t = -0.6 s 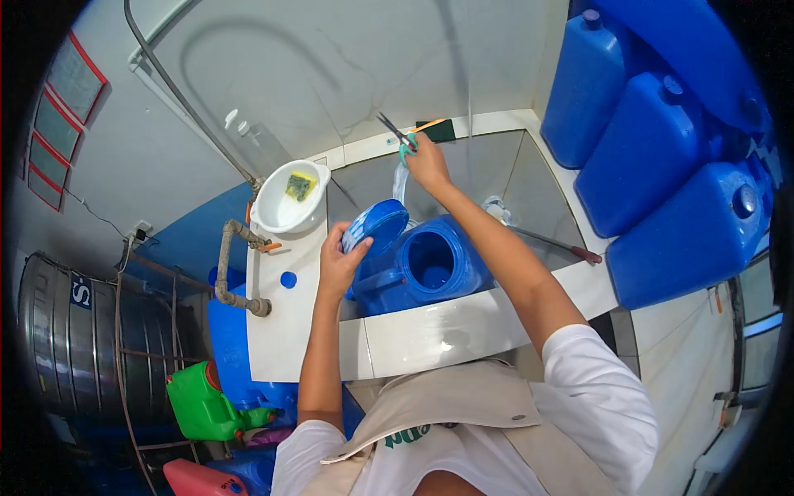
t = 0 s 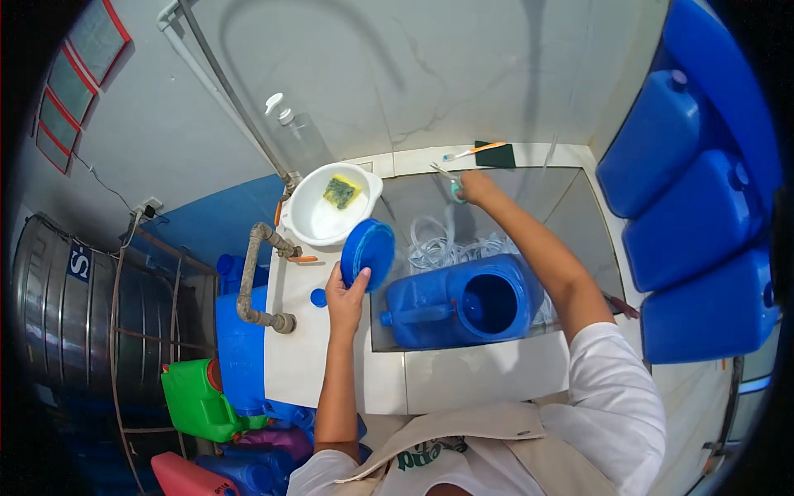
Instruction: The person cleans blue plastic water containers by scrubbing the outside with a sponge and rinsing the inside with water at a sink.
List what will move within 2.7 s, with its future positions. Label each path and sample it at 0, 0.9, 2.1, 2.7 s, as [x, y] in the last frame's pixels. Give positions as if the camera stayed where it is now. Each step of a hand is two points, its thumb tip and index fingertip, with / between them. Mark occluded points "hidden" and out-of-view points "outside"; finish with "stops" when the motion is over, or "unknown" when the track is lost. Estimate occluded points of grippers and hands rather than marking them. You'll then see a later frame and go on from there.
round blue lid: [368, 255] [384, 270] [343, 289] [319, 306]
green-handled scissors: [452, 181] [400, 167] stops
yellow and green sponge: [341, 191] [326, 210] [323, 202] [409, 204]
left hand: [365, 272]/[360, 261] [361, 262]/[376, 251] [305, 278]/[324, 273] [422, 320]/[413, 296]
right hand: [452, 190]/[457, 179] [327, 210]/[319, 204] [316, 209]/[321, 202] [404, 205]/[410, 209]

